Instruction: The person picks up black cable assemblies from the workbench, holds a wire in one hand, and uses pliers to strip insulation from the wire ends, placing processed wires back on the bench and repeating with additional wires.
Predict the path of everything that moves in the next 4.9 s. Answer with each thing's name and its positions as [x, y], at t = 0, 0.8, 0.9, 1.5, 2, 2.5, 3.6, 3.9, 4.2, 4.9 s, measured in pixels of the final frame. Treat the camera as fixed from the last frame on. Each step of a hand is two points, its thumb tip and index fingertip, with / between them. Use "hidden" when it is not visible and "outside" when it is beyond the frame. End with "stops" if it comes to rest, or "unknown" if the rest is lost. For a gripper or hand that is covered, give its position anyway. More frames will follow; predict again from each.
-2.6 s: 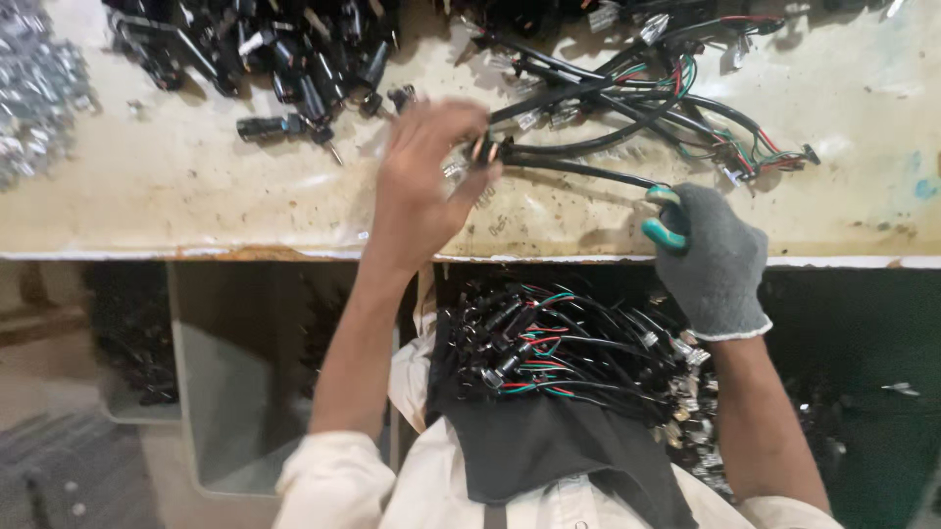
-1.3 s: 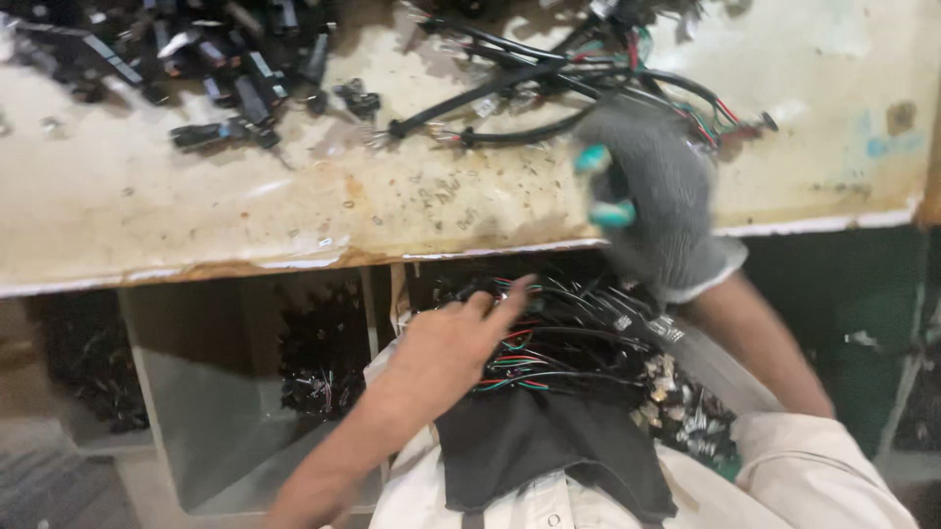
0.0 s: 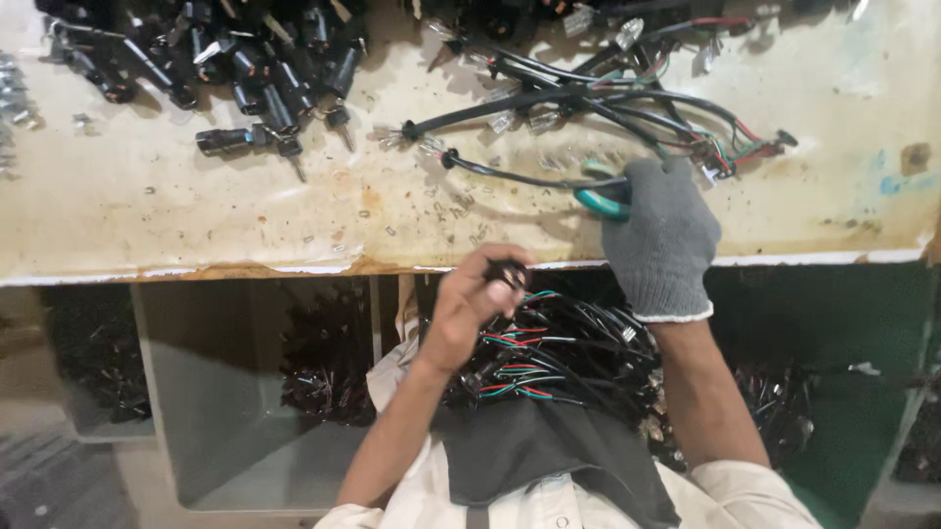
teal-handled pliers: [603, 193] [542, 339] [540, 333] [723, 242] [779, 245] [642, 148] [563, 249] [626, 204] [598, 331] [747, 293]
black cable assembly: [541, 182] [465, 236] [418, 331] [444, 229] [449, 273] [508, 279] hidden hidden hidden hidden
black cable assembly: [507, 103] [507, 103] [507, 103] [507, 103] [507, 103] [507, 103] [491, 181] [493, 182] [475, 228] [483, 260]
black ignition lock barrel: [504, 273] [504, 289] [504, 293] [511, 300] [522, 313] [513, 316] hidden hidden hidden hidden
black ignition lock barrel: hidden hidden hidden hidden hidden hidden [382, 214] [518, 284] [526, 308] [533, 329]
left hand: [505, 292]/[517, 266] [515, 280]/[532, 271] [513, 276]/[532, 272] [504, 280]/[523, 276] [516, 312]/[536, 298] [524, 334]/[537, 274] [416, 226]/[367, 196] [515, 297]/[527, 264] [550, 314]/[555, 288] [562, 347]/[557, 308]
right hand: [613, 203]/[630, 175] [555, 322]/[531, 284] [546, 319]/[522, 282] [737, 210]/[678, 223] [747, 256]/[682, 268] [621, 141]/[627, 125] [586, 263]/[581, 239] [589, 234]/[592, 213] [574, 320]/[569, 297] [683, 316]/[686, 309]

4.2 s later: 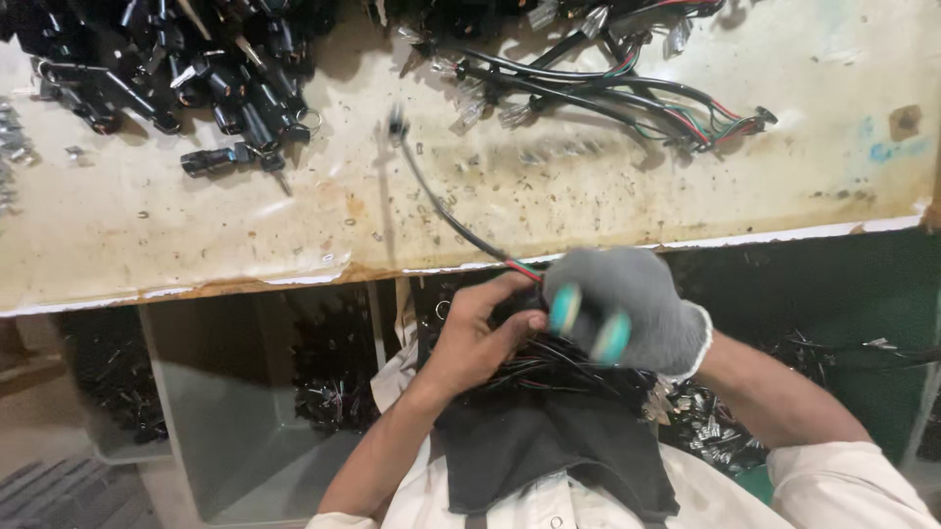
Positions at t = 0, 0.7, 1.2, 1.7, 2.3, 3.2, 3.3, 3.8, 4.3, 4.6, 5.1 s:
teal-handled pliers: [588, 322] [728, 273] [613, 67] [572, 222] [576, 236] [672, 301] [574, 381] [754, 329] [529, 154] [549, 243] [619, 189]
black cable assembly: [459, 228] [463, 259] [608, 384] hidden hidden hidden hidden hidden hidden hidden hidden
black cable assembly: hidden hidden hidden [500, 185] [466, 237] [494, 233] [467, 239] [457, 281] [635, 390] hidden hidden
black cable assembly: hidden hidden hidden hidden [449, 165] [449, 165] [449, 165] [449, 165] [437, 168] [464, 238] [472, 178]
black ignition lock barrel: [518, 304] [521, 325] [476, 352] hidden hidden hidden hidden hidden hidden hidden hidden
handful of ignition lock barrels: hidden hidden hidden outside [309, 102] [332, 135] [332, 135] [332, 135] [332, 135] [332, 135] hidden
black ignition lock barrel: hidden hidden hidden hidden hidden [515, 301] [523, 302] [513, 324] [483, 339] hidden hidden
black ignition lock barrel: hidden hidden hidden hidden hidden hidden hidden hidden hidden [335, 159] [463, 260]
left hand: [541, 308]/[546, 282] [550, 341]/[543, 301] [504, 388]/[516, 338] outside [355, 134]/[357, 77] [526, 308]/[546, 285] [527, 311]/[543, 289] [528, 342]/[537, 309] [509, 374]/[510, 325] [386, 186]/[350, 171] [477, 271]/[479, 240]
right hand: [564, 313]/[556, 290] [664, 301]/[670, 294] [633, 68]/[622, 53] [586, 224]/[566, 194] [598, 241]/[560, 214] [586, 293]/[592, 283] [563, 345]/[558, 333] [650, 339]/[655, 315] [528, 180]/[537, 133] [573, 267]/[562, 235] [570, 223]/[577, 193]

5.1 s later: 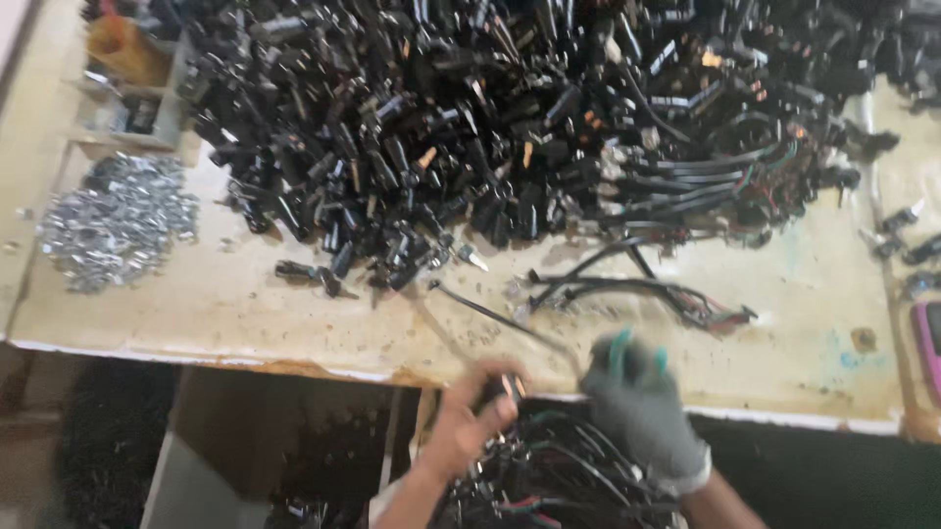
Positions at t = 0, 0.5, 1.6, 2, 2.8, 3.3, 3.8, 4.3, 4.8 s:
teal-handled pliers: [635, 357] [625, 413] [743, 434] [703, 346] [632, 397] [615, 394] [608, 521] [632, 453] [704, 391]
black cable assembly: [515, 325] [533, 327] [525, 370] [613, 484] hidden hidden hidden hidden hidden
black cable assembly: [641, 263] [641, 263] [641, 263] [641, 263] [609, 296] [648, 305] [606, 349] [604, 351] [604, 362]
black ignition lock barrel: [498, 391] [531, 413] [550, 446] [534, 439] hidden hidden hidden hidden hidden
black ignition lock barrel: hidden hidden hidden hidden [516, 218] [550, 418] [556, 449] [558, 445] [547, 459]
left hand: [510, 403]/[514, 377] [534, 408]/[550, 406] [544, 437]/[560, 437] [538, 477]/[558, 419] [535, 225]/[522, 198] [562, 433]/[568, 422] [558, 445]/[579, 438] [567, 451]/[573, 440] [566, 468]/[569, 454]
right hand: [591, 378]/[599, 354] [564, 410]/[570, 388] [683, 426]/[689, 428] [677, 335]/[677, 312] [649, 404]/[651, 375] [627, 410]/[638, 375] [584, 482]/[582, 471] [593, 444]/[597, 432] [649, 408]/[652, 408]

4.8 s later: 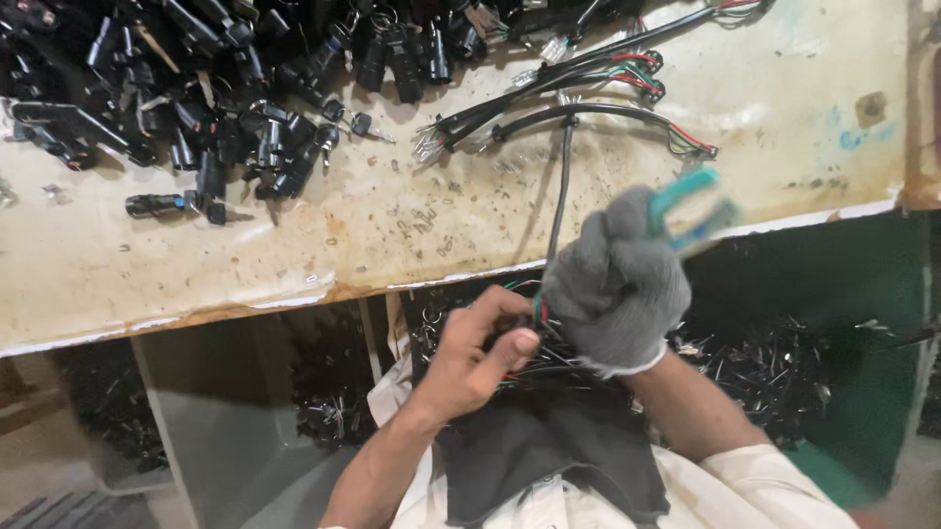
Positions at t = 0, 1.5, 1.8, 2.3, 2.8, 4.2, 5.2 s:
teal-handled pliers: [679, 220] [625, 207] [682, 204] [587, 265] [613, 277] [567, 213] [631, 191]
black cable assembly: [610, 110] [580, 124] [582, 132] [524, 164] [522, 182] hidden hidden
black cable assembly: hidden hidden hidden hidden hidden [486, 162] [515, 135]
black ignition lock barrel: hidden [375, 101] [487, 227] [528, 274] [526, 283] hidden hidden
left hand: [535, 333]/[538, 317] [390, 118]/[356, 90] [496, 227]/[504, 198] [540, 295]/[533, 273] [544, 297]/[536, 269] [444, 220]/[478, 169] [492, 271]/[524, 234]
right hand: [614, 257]/[618, 254] [634, 220]/[646, 182] [631, 231]/[633, 205] [549, 269]/[553, 261] [579, 266]/[591, 252] [580, 217]/[588, 186] [589, 206]/[588, 192]

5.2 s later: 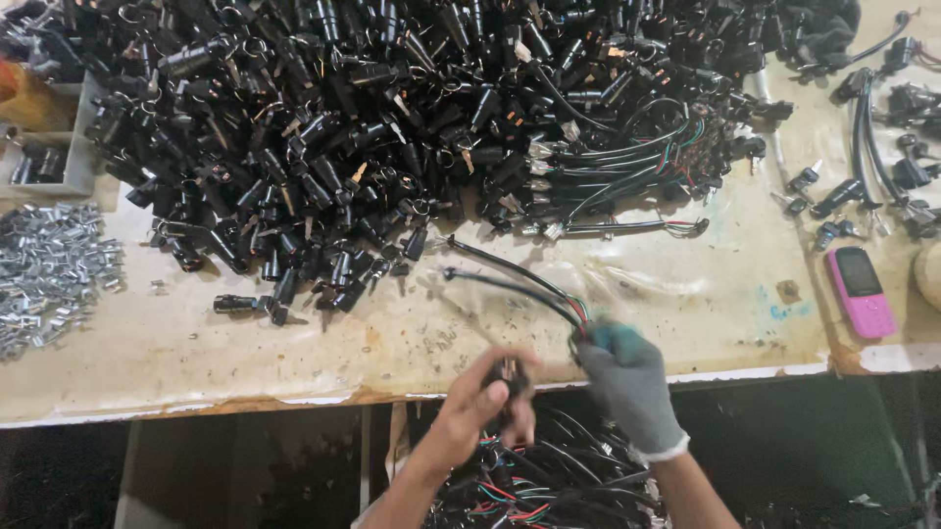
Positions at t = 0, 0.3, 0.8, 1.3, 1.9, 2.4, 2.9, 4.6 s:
teal-handled pliers: [613, 342] [541, 452] [586, 404] [613, 419] [693, 333] [555, 345] [544, 377] [629, 274]
black cable assembly: [522, 291] [540, 324] [501, 338] [508, 325] [558, 378] hidden hidden hidden
black cable assembly: [522, 273] [522, 273] [522, 273] [522, 273] [522, 273] [513, 275] [527, 285] [630, 502]
black ignition lock barrel: [506, 379] [503, 418] [519, 429] [515, 424] [564, 484] hidden hidden hidden
black ignition lock barrel: hidden hidden hidden hidden hidden hidden [486, 397] [503, 448]
left hand: [500, 394]/[527, 367] [516, 431]/[524, 387] [540, 446]/[539, 415] [537, 436]/[538, 403] [541, 512]/[589, 462] [430, 253]/[399, 227] [502, 406]/[508, 378] [488, 476]/[520, 418]
right hand: [580, 351]/[579, 340] [534, 446]/[535, 403] [552, 416]/[546, 402] [572, 404]/[577, 389] [641, 332]/[651, 326] [569, 361]/[572, 334] [565, 377]/[568, 365] [626, 287]/[628, 255]

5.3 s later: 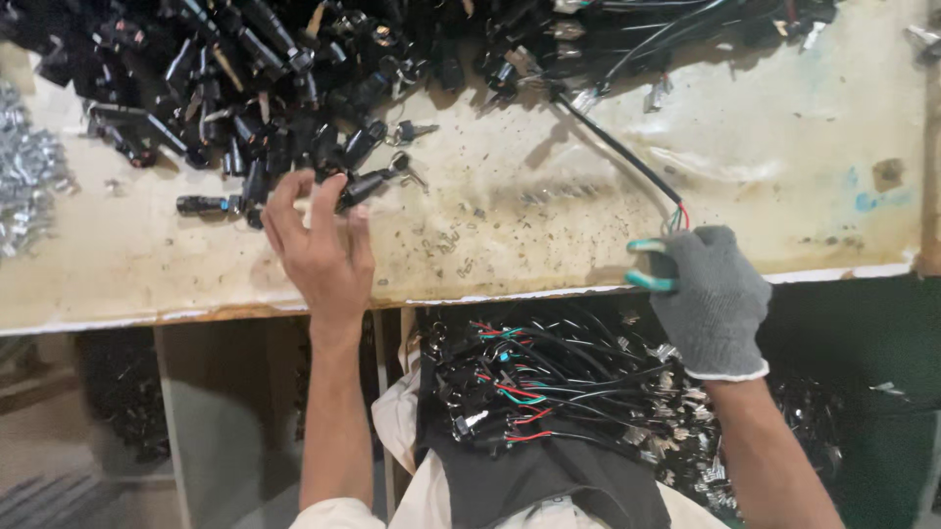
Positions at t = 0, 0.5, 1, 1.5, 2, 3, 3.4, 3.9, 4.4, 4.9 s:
teal-handled pliers: [651, 264] [645, 255] [613, 352] [721, 314] [626, 295] [489, 266] [566, 269] [583, 228] [578, 295] [553, 279]
black cable assembly: [625, 154] [633, 172] [516, 210] [512, 249] [605, 403] hidden hidden hidden hidden hidden
black cable assembly: hidden hidden hidden hidden hidden hidden hidden hidden [515, 264] [501, 247]
bunch of black cables: [654, 22] hidden hidden hidden hidden [543, 152] stops
black ignition lock barrel: [316, 198] [510, 312] [519, 326] [526, 341] [491, 363] hidden hidden hidden hidden hidden
left hand: [362, 208]/[341, 185] [521, 326]/[526, 288] [540, 329]/[543, 303] [549, 357]/[549, 311] [479, 386]/[508, 350] [362, 196]/[332, 148] [375, 181]/[342, 138] [375, 173]/[348, 132] [392, 176]/[365, 136] [405, 304]/[405, 257]
right hand: [641, 256]/[666, 247] [645, 257]/[669, 253] [557, 360]/[558, 339] [657, 319]/[660, 320] unknown

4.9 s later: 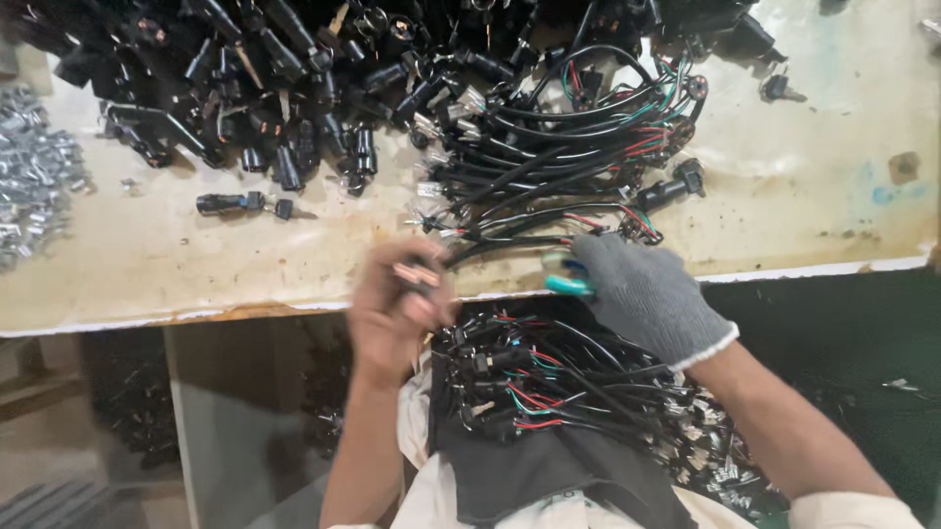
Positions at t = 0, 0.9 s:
teal-handled pliers: [568, 275] [758, 365]
black cable assembly: [515, 244] [483, 316]
black ignition lock barrel: [416, 276] [533, 362]
left hand: [425, 298]/[422, 252] [551, 366]/[555, 332]
right hand: [592, 288]/[584, 253] [686, 360]/[681, 363]

